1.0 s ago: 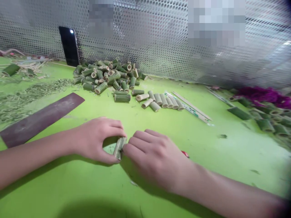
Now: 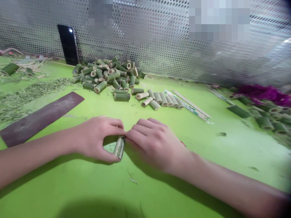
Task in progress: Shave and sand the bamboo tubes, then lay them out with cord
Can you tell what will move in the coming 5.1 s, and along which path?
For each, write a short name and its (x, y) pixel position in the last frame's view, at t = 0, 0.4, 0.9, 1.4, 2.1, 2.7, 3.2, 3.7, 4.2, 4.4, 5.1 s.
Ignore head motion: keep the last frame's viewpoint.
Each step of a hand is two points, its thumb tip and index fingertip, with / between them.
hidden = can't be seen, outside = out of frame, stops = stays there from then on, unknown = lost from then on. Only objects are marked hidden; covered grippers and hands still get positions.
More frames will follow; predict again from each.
short bamboo tube: (119, 148) (120, 148) (120, 148) (120, 147) (120, 146) (121, 146) (121, 148) (121, 144) (121, 140) stops
red utility knife: (183, 144) (188, 152) (189, 151) (186, 144) (186, 145) (187, 141) (131, 132) (127, 133) (126, 128) (125, 129) (177, 139)
left hand: (119, 157)/(126, 141) (119, 158)/(125, 142) (118, 157)/(126, 142) (119, 157)/(126, 141) (118, 157)/(124, 142) (119, 157)/(122, 143) (118, 161)/(124, 141) (124, 158)/(123, 138) (120, 151)/(125, 132) (119, 148)/(125, 130) (122, 158)/(125, 129)
right hand: (128, 141)/(128, 147) (130, 148)/(131, 153) (130, 145)/(130, 151) (130, 142)/(130, 148) (131, 141)/(130, 147) (131, 140)/(131, 145) (137, 132)/(137, 138) (131, 134)/(133, 137) (132, 130)/(130, 134) (132, 131)/(130, 134) (126, 142)/(129, 145)

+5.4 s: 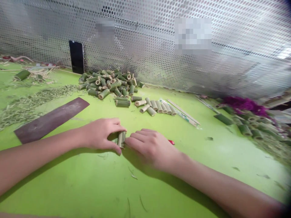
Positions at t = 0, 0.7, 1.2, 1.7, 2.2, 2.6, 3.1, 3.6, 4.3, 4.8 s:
short bamboo tube: (121, 139) (122, 141) (121, 141) (122, 143) (122, 147) (120, 144) stops
left hand: (124, 156)/(126, 132) (125, 156)/(126, 133) (124, 155)/(125, 133) (123, 157)/(127, 134) (120, 157)/(126, 139) (118, 154)/(125, 138) stops

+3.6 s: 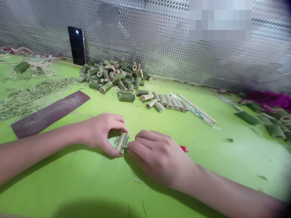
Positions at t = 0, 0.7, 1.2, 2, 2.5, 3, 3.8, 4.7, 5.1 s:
red utility knife: (184, 149) (184, 145) (185, 142) (185, 150) (186, 148) (186, 146) (190, 154) stops

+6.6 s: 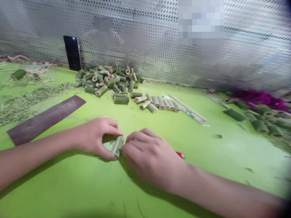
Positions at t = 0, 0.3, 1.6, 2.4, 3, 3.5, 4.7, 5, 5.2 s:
red utility knife: (180, 155) (179, 144) (124, 137) (180, 148) (180, 149) (178, 146) (178, 149) stops

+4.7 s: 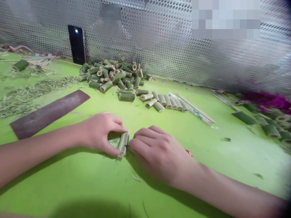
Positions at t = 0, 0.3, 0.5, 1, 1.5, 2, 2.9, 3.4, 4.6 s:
red utility knife: (189, 153) (188, 155) (187, 154) (187, 152) (186, 146) (185, 143) (183, 142) (180, 141) (177, 138)
left hand: (121, 155)/(127, 135) (122, 154)/(126, 135) (121, 154)/(126, 135) (121, 155)/(126, 136) (124, 156)/(126, 129) (125, 157)/(127, 130) (128, 138)/(124, 129) (126, 126)/(118, 132) (128, 128)/(118, 134)
right hand: (134, 144)/(135, 152) (133, 145)/(134, 154) (133, 145)/(135, 154) (133, 147)/(135, 156) (132, 137)/(131, 138) (132, 144)/(134, 148) (129, 136)/(133, 140) (128, 138)/(131, 139) (131, 136)/(131, 142)

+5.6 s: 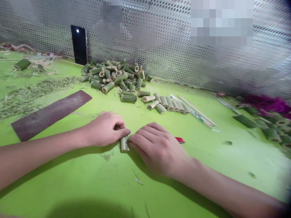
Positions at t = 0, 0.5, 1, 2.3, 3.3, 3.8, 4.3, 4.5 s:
right hand: (130, 140)/(132, 145) (131, 141)/(132, 146) (132, 145)/(134, 151) stops

